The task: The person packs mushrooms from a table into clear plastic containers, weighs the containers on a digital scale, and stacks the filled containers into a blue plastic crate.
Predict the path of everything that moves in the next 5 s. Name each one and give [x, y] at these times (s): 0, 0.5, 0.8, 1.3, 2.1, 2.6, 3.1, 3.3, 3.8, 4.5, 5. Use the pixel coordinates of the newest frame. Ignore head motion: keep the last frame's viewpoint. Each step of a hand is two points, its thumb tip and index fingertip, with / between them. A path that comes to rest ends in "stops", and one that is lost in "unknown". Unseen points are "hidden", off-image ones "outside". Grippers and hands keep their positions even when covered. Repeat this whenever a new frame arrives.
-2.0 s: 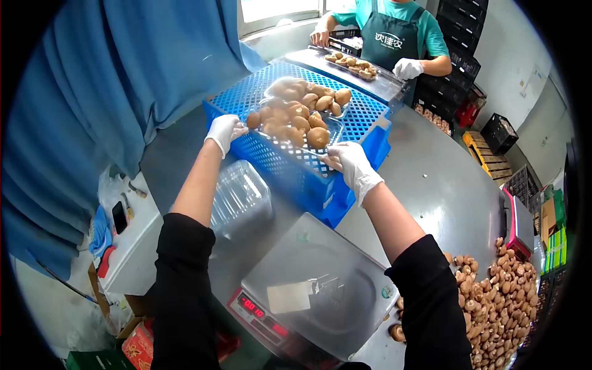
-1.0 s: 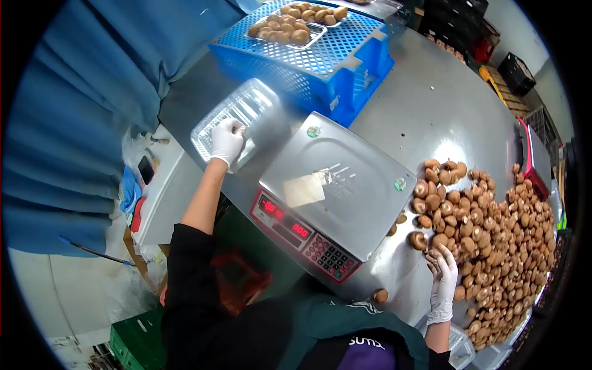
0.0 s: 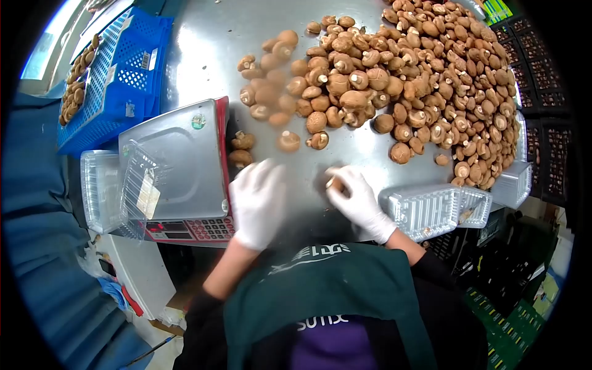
clear plastic tray: [141, 190] [141, 190] [141, 190] [141, 190] [141, 190] [141, 190] [141, 190] [141, 190] [141, 190] [185, 184] [176, 182]
bunch of brown mushrooms: [353, 92] [353, 92] [353, 92] [345, 92] [338, 102] [339, 107] [244, 92] [140, 155] [135, 185] [172, 172] [169, 184]
small brown mushroom: [335, 183] [404, 134] [388, 134] hidden hidden hidden hidden hidden hidden hidden hidden
left hand: [279, 183]/[278, 165] [339, 198]/[338, 189] [354, 162]/[345, 115] [340, 132]/[331, 67] [343, 131]/[325, 80] [349, 135]/[332, 85] [255, 135]/[210, 68] [159, 183]/[108, 152] [153, 211]/[115, 184] [153, 166]/[140, 143] [162, 215]/[141, 198]
right hand: [331, 190]/[330, 174] [402, 139]/[399, 129] [397, 125]/[391, 115] [360, 82]/[385, 76] [342, 104]/[352, 77] [343, 100]/[354, 75] [234, 84]/[241, 41] [119, 164]/[117, 118] [131, 194]/[114, 170] [159, 156]/[142, 145] [170, 161]/[158, 137]

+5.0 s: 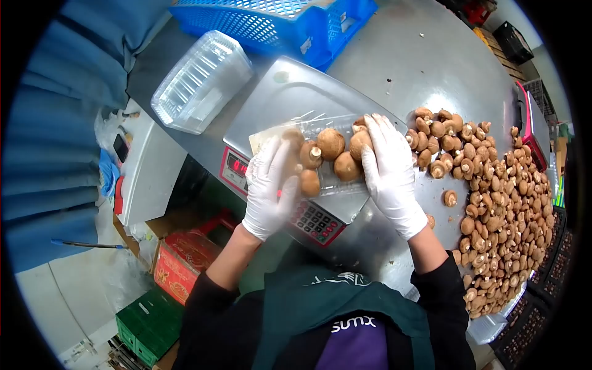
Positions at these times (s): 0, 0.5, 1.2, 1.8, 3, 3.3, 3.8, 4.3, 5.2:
clear plastic tray: [326, 159] [338, 147] [338, 147] [331, 127] [331, 94] [318, 149] stops
bunch of brown mushrooms: [326, 157] [338, 147] [338, 147] [331, 124] [331, 91] [318, 149] stops
large brown mushroom: [362, 144] [365, 138] [365, 138] [364, 115] [357, 88] [338, 151] [354, 140] [411, 238] [407, 344]
brown mushroom: hidden hidden hidden hidden hidden hidden hidden [443, 230] [423, 216]
left hand: [293, 178]/[286, 144] [235, 147]/[211, 116] [229, 151]/[223, 131] [262, 143]/[263, 125] [256, 93]/[260, 81] [239, 154]/[234, 135] [341, 161]/[351, 126] [399, 234]/[406, 221] [418, 235]/[427, 222]
right hand: [364, 149]/[370, 118] [450, 142]/[457, 120] [438, 201]/[438, 188] [399, 144]/[402, 137] [393, 123]/[398, 120] [374, 180]/[380, 177] [402, 205]/[406, 190] [404, 261]/[433, 216] [399, 352]/[407, 340]

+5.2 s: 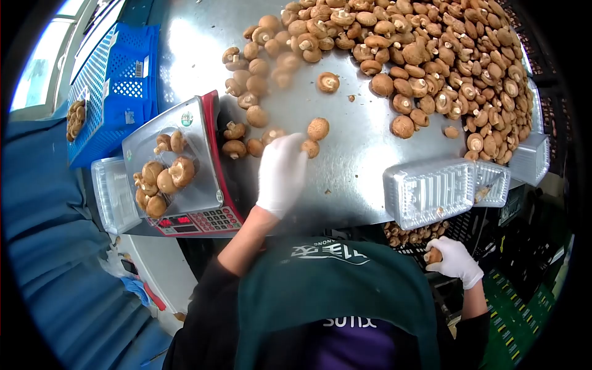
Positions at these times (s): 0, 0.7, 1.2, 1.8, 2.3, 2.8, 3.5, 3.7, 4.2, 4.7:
brown mushroom: [275, 139] [265, 146] [204, 155] [159, 164] stops
small brown mushroom: [317, 129] [316, 141] [316, 149] [318, 145] [318, 145] [318, 145] [174, 188] [164, 188] [174, 183] [179, 181]
left hand: [303, 154]/[298, 135] [243, 149]/[263, 125] [165, 172]/[154, 163] [90, 269]/[83, 263] [134, 230]/[129, 224] [143, 220]/[140, 212] [146, 214]/[140, 207] [146, 216]/[139, 207] [147, 215]/[138, 205] [118, 246]/[113, 241]
right hand: [428, 269]/[430, 251] [309, 151]/[300, 132] [310, 160]/[301, 143] [295, 144]/[283, 125] [209, 155]/[204, 141] [294, 106]/[295, 101] [161, 205]/[143, 198] [156, 205]/[146, 201] [165, 205]/[155, 205] [210, 125]/[204, 112]

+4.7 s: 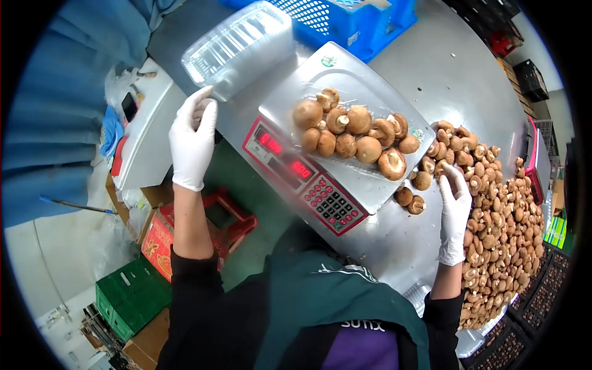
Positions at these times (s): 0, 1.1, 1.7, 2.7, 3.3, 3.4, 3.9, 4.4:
clear plastic tray: [354, 135] outside outside outside outside outside hidden hidden
clear plastic tray: [236, 46] [236, 46] [236, 44] [332, 110] [328, 115] stops
bunch of brown mushrooms: [354, 133] outside outside outside outside outside hidden hidden
bunch of brown mushrooms: hidden hidden hidden [434, 177] [432, 162] [435, 168] [441, 193] [457, 208]
brown mushroom: [382, 132] outside hidden hidden hidden hidden hidden hidden
small brown mushroom: [346, 145] outside hidden hidden hidden hidden hidden hidden
left hand: [213, 105]/[210, 91] outside [245, 57]/[240, 57] [321, 140]/[332, 128] [421, 221]/[416, 171] [427, 213]/[422, 164] [431, 218]/[443, 175] [447, 227]/[463, 188]
right hand: [441, 177]/[443, 163] [384, 3]/[387, 2] [432, 69]/[428, 62] [430, 227]/[434, 216] [445, 129]/[446, 120] [439, 135]/[436, 126] [447, 185]/[452, 168] [460, 208]/[473, 197]

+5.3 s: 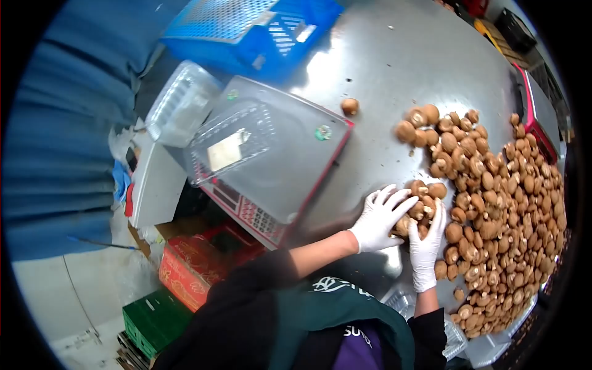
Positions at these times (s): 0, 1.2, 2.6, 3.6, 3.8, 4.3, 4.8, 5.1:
clear plastic tray: [231, 142] [231, 142] [231, 142] [264, 145] [272, 144] [278, 144] stops
bunch of brown mushrooms: [418, 209] [408, 232] [233, 144] [266, 143] [276, 142] stops
left hand: [399, 238]/[413, 196] [399, 252]/[415, 216] [205, 162]/[196, 125] [234, 186]/[227, 146] [254, 172]/[240, 121] [250, 167]/[231, 115] [129, 145]/[130, 135] [190, 158]/[190, 143]
right hand: [410, 222]/[438, 201] [406, 239]/[434, 211] [222, 135]/[218, 119] [262, 136]/[261, 113] [257, 125]/[268, 112] [261, 120]/[265, 104] [388, 131]/[385, 124] [344, 134]/[344, 126]

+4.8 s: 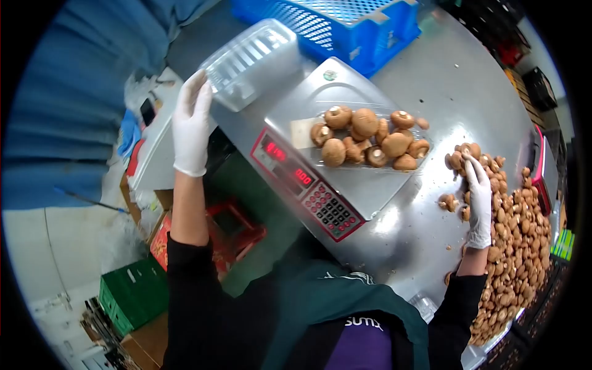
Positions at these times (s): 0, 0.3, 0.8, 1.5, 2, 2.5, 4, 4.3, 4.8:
clear plastic tray: [367, 138] [367, 138] [368, 137] [349, 2] outside stops
clear plastic tray: [250, 60] [250, 60] [250, 60] [250, 60] [246, 60] [246, 59] [418, 167] stops
bunch of brown mushrooms: [367, 138] [367, 138] [368, 136] [351, 1] outside stops
small brown mushroom: hidden hidden hidden hidden hidden hidden [465, 282] [442, 341] hidden
left hand: [209, 85]/[206, 73] [282, 126]/[278, 109] [306, 141]/[309, 121] outside [252, 63]/[248, 61] [244, 68]/[243, 70] [487, 273]/[497, 273] [498, 252]/[502, 239] [477, 248]/[486, 243]
right hand: [466, 162]/[461, 154] [435, 153]/[430, 145] [427, 151]/[425, 151] [395, 15]/[396, 17] [418, 54]/[413, 50] [461, 222]/[460, 212] [460, 286]/[469, 281] [438, 346]/[443, 338] [473, 302]/[483, 294]

